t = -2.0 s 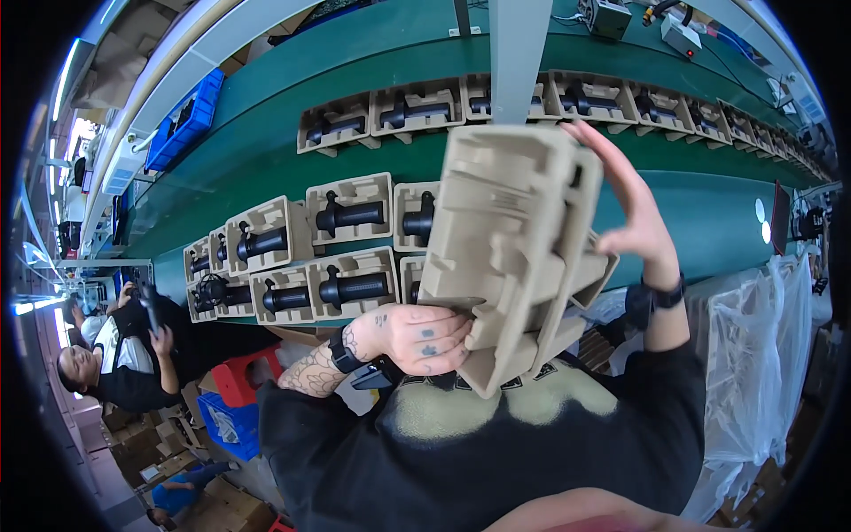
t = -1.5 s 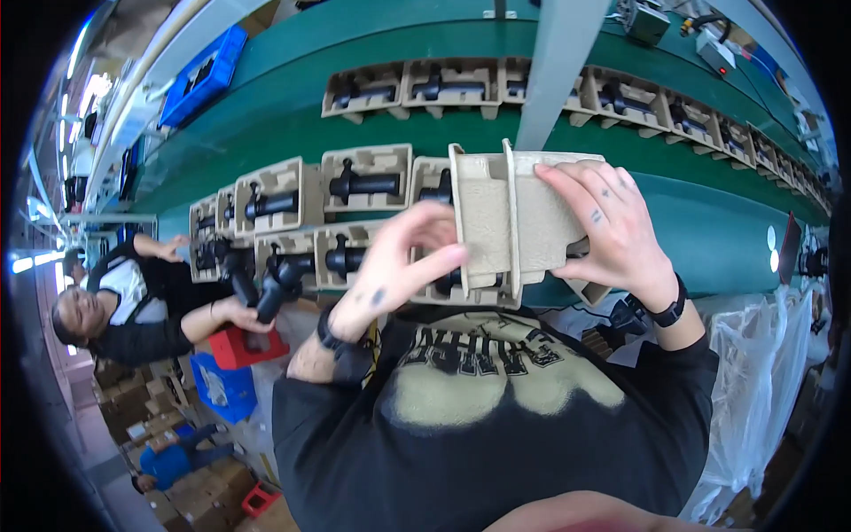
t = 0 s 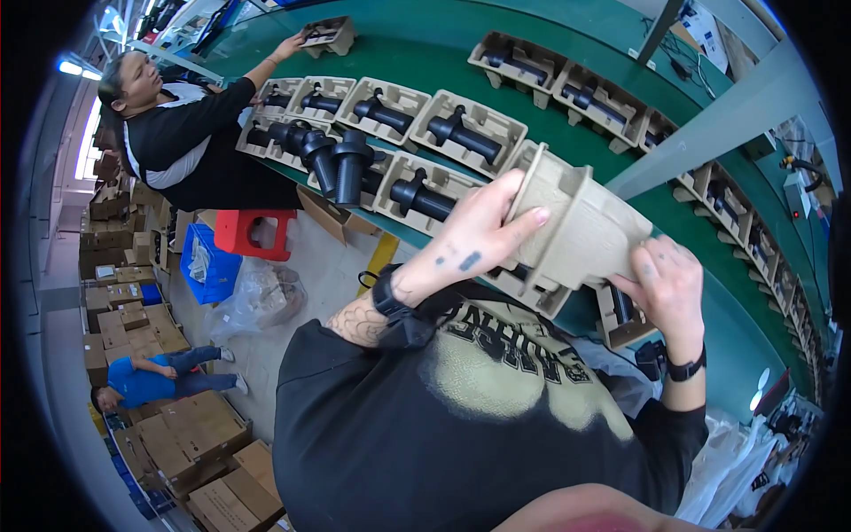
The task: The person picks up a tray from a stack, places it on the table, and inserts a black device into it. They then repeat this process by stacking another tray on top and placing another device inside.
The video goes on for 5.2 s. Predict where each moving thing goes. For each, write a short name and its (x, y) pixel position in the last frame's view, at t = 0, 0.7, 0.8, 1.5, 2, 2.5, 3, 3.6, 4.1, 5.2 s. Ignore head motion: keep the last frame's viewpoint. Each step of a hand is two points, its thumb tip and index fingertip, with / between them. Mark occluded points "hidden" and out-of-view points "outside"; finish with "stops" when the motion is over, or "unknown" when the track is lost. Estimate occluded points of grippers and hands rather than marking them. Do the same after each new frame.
beige pulp tray: (545, 229) (422, 159) (427, 173) stops
beige pulp tray: (601, 237) (568, 214) (571, 213) (594, 190) (571, 253) (554, 235) stops
black cylindrical device: (350, 166) (350, 166) (350, 166) (350, 166) (350, 166) (355, 147) (333, 110) (487, 191) (481, 173) (402, 141)
black cylindrical device: (320, 160) (320, 160) (320, 160) (320, 160) (320, 153) (321, 158) (293, 145) stops
left hand: (553, 216)/(550, 194) (479, 184)/(469, 177) (485, 196)/(475, 189) (357, 157)/(356, 147) (338, 167)/(316, 154) (337, 169)/(319, 153) (345, 176)/(348, 152) (195, 175)/(196, 171) (156, 190)/(169, 184) (375, 170)/(408, 123)
right hand: (624, 278)/(648, 253) (619, 259)/(626, 242) (618, 258)/(625, 241) (598, 243)/(599, 241) (546, 288)/(536, 296) (359, 179)/(383, 167) (357, 146)/(401, 115) (501, 237)/(544, 216) (500, 209)/(545, 170) (454, 172)/(490, 132)

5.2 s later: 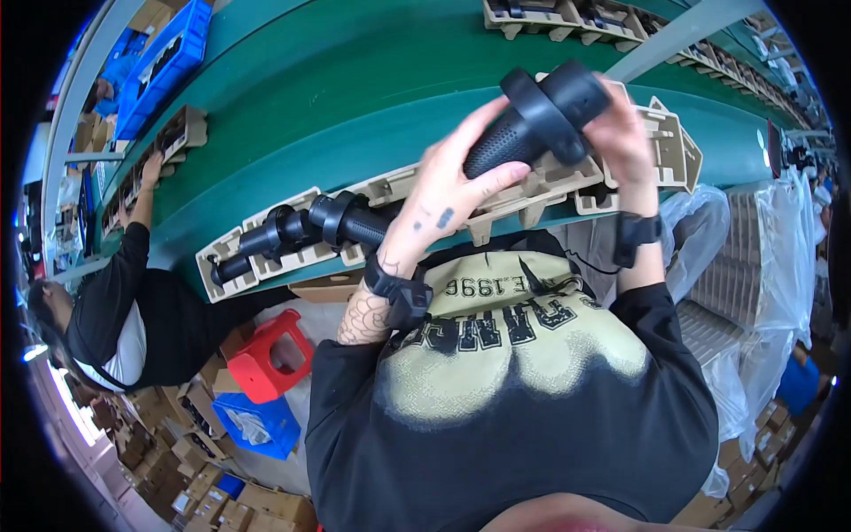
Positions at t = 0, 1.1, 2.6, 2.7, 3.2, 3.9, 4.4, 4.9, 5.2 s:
beige pulp tray: (535, 189) (535, 189) (535, 189) (535, 189) (535, 189) (535, 189) (557, 158) (526, 166) (524, 172)
beige pulp tray: (658, 149) (658, 149) (658, 149) (658, 149) (658, 149) (658, 149) (647, 140) (631, 151) (628, 158)
black cylindrical device: (536, 120) (549, 182) hidden (520, 170) (520, 170) (520, 170) (527, 172) (494, 181) (491, 184)
black cylindrical device: (348, 221) (348, 221) (650, 164) (706, 180) (668, 156) (636, 151) (638, 143) (624, 158) (621, 163)
left hand: (529, 170)/(500, 102) (523, 209)/(537, 167) (587, 201)/(581, 144) (635, 200)/(622, 124) (675, 231)/(671, 206) (638, 161)/(641, 126) (590, 161)/(566, 162) (583, 159)/(550, 170) (581, 157)/(555, 180)
right hand: (589, 129)/(574, 76) (582, 160)/(573, 147) (695, 184)/(675, 123) (729, 188)/(708, 133) (688, 213)/(662, 161) (643, 151)/(640, 128) (632, 171)/(629, 150) (614, 203)/(606, 166) (610, 204)/(600, 173)

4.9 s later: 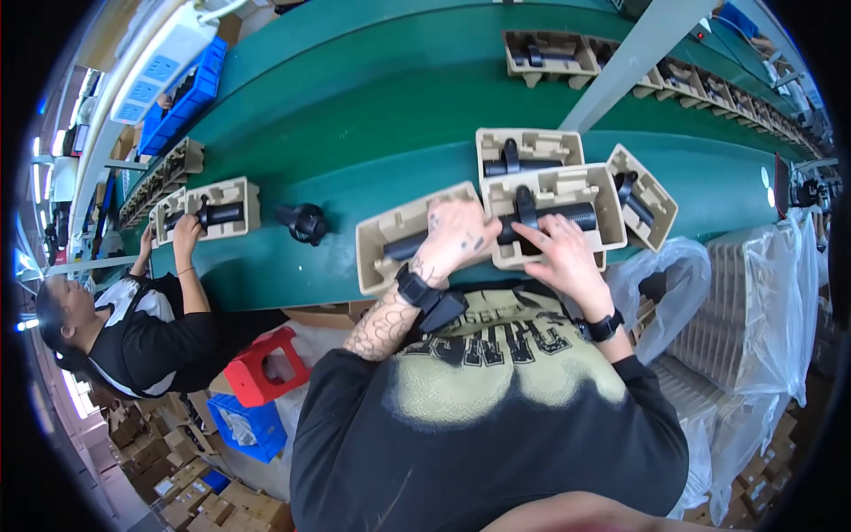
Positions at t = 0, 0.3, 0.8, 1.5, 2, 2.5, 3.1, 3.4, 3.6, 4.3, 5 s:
beige pulp tray: (418, 237) (416, 242) (358, 182) (375, 78) (384, 75) (393, 60) stops
beige pulp tray: (553, 213) (552, 221) (531, 179) (473, 67) (478, 61) (480, 50) stops
black cylindrical device: (410, 245) (405, 248) (348, 181) (369, 83) (384, 73) (401, 62) stops
black cylindrical device: (543, 221) (541, 227) (515, 179) (465, 71) (470, 66) (481, 56) (481, 56) (481, 56) (481, 56) (481, 56) hidden
pulp tray with black device: hidden hidden (430, 242) (430, 242) (430, 242) (419, 236) (422, 238) (328, 192) (272, 163) (276, 119) (257, 128)
pulp tray with black device: (547, 248) (547, 248) (547, 248) (547, 248) (547, 248) (547, 248) (528, 235) (430, 188) (346, 119) (330, 96) (312, 103)
pulp tray with black device: (529, 154) (529, 154) (529, 154) (529, 154) (529, 154) (529, 154) (542, 167) (569, 178) (559, 183) (518, 213) (490, 214)
pulp tray with black device: (641, 197) (641, 197) (641, 197) (641, 197) (641, 197) (636, 181) (630, 169) (653, 192) (647, 200) (595, 217) hidden
left hand: (501, 223)/(469, 233) (499, 220)/(472, 244) (455, 169)/(422, 179) (426, 67)/(410, 69) (444, 75)/(429, 75) (490, 232)/(458, 245) (486, 237)/(466, 244) (376, 195)/(357, 201) (308, 140)/(296, 148) (303, 104)/(302, 105) (275, 118)/(267, 114)
right hand: (534, 267)/(522, 231) (528, 269)/(516, 238) (601, 233)/(613, 195) (652, 265)/(660, 253) (636, 240)/(642, 227) (589, 178)/(603, 170) (591, 178)/(605, 165) (616, 198)/(627, 190) (611, 208)/(623, 199) (575, 230)/(584, 228) (384, 78)/(388, 75)

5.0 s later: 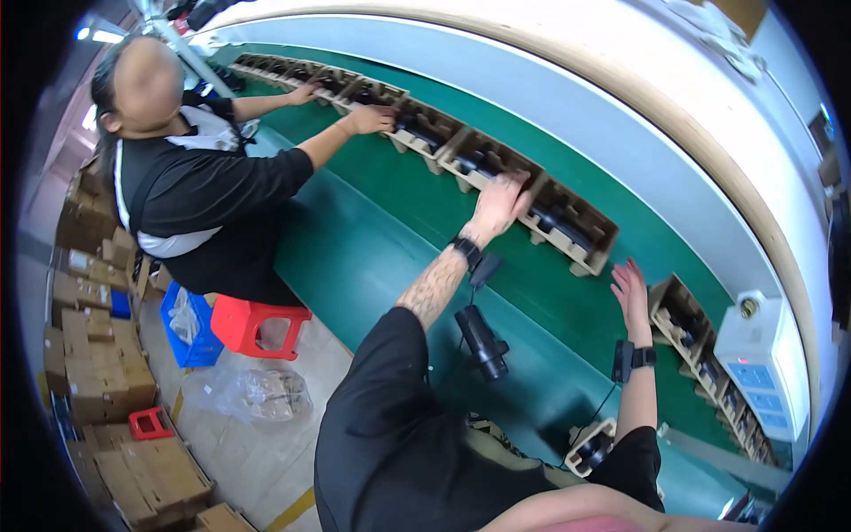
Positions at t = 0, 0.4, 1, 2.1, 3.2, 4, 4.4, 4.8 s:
black cylindrical device: (483, 343) (483, 343) (483, 343) (483, 343) (483, 343) (471, 336) (400, 262) (386, 256)
pulp tray with black device: (489, 169) (490, 171) (478, 159) (358, 105) stops
pulp tray with black device: (569, 226) (563, 223) (551, 223) (546, 198) (412, 127) stops
pulp tray with black device: (593, 448) hidden hidden hidden hidden (600, 434) (595, 424) (571, 300)
pulp tray with black device: hidden hidden hidden hidden hidden (637, 485) (635, 476) (657, 348)
left hand: (525, 193)/(520, 179) (388, 276)/(377, 259) unknown
right hand: (630, 273)/(628, 262) (590, 252)/(590, 242) (577, 264)/(587, 237) (569, 223)/(579, 203) (466, 235)/(463, 214) (611, 458)/(633, 464) (618, 450)/(624, 453) (621, 325)/(629, 331)

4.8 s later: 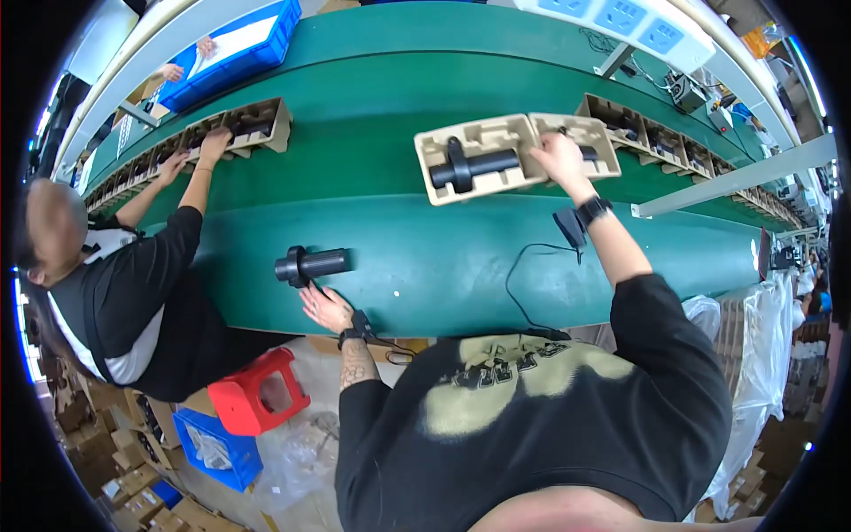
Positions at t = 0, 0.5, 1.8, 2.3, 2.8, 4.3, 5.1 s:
pulp tray with black device: (476, 161) (461, 98) (538, 108) stops
pulp tray with black device: (576, 146) (551, 107) (609, 124) stops
beige pulp tray: hidden hidden hidden hidden (677, 385) (693, 279) (730, 271)
stack of beige pulp trays: hidden hidden (681, 361) (644, 348) (680, 359) (684, 285) hidden
left hand: (325, 287)/(310, 279) (323, 294)/(306, 285) (352, 238)/(358, 227) (647, 332)/(654, 331) (670, 362)/(668, 340) (663, 256)/(645, 261) (681, 263)/(675, 235)
right hand: (533, 151)/(544, 152) (509, 100)/(516, 102) (647, 306)/(652, 295) (640, 350)/(640, 356) (668, 370)/(665, 376) (700, 261)/(700, 251) (740, 275)/(743, 251)

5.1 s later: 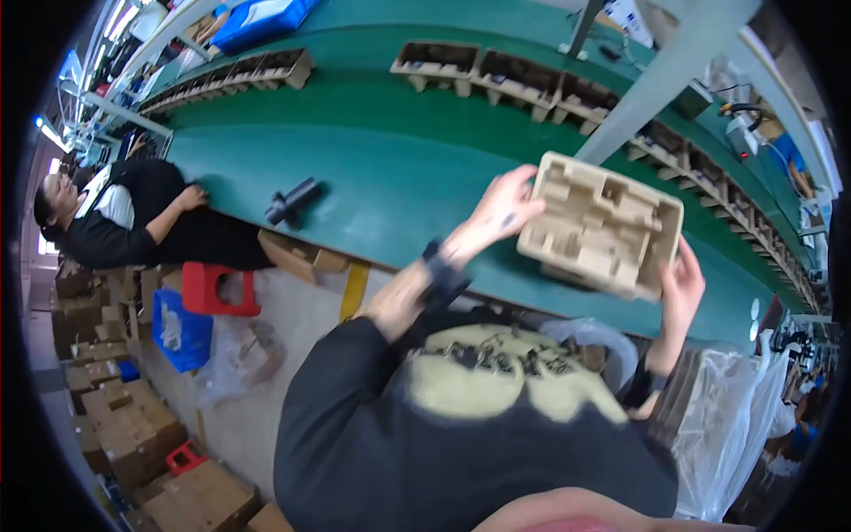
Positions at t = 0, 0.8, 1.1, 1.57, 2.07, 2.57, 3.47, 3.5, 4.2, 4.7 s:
black cylindrical device: (293, 202) (304, 194) (309, 209) (324, 215) (354, 181) (361, 187) (364, 79) (368, 73) (391, 70) (409, 68)
beige pulp tray: (602, 223) (370, 193) (337, 170) (337, 170) (337, 170) (357, 177) (365, 72) (368, 66) (405, 61) (406, 65)
left hand: (537, 210)/(538, 176) (304, 198)/(299, 179) (306, 185)/(299, 170) (313, 241)/(306, 213) (330, 186)/(336, 174) (358, 190)/(355, 165) (337, 72)/(336, 67) (343, 66)/(341, 61) (374, 69)/(378, 61) (399, 74)/(398, 63)
right hand: (670, 278)/(686, 247) (428, 214)/(438, 191) (390, 179)/(397, 150) (359, 194)/(355, 170) (395, 186)/(411, 164) (409, 182)/(423, 158) (472, 220)/(486, 213) stops

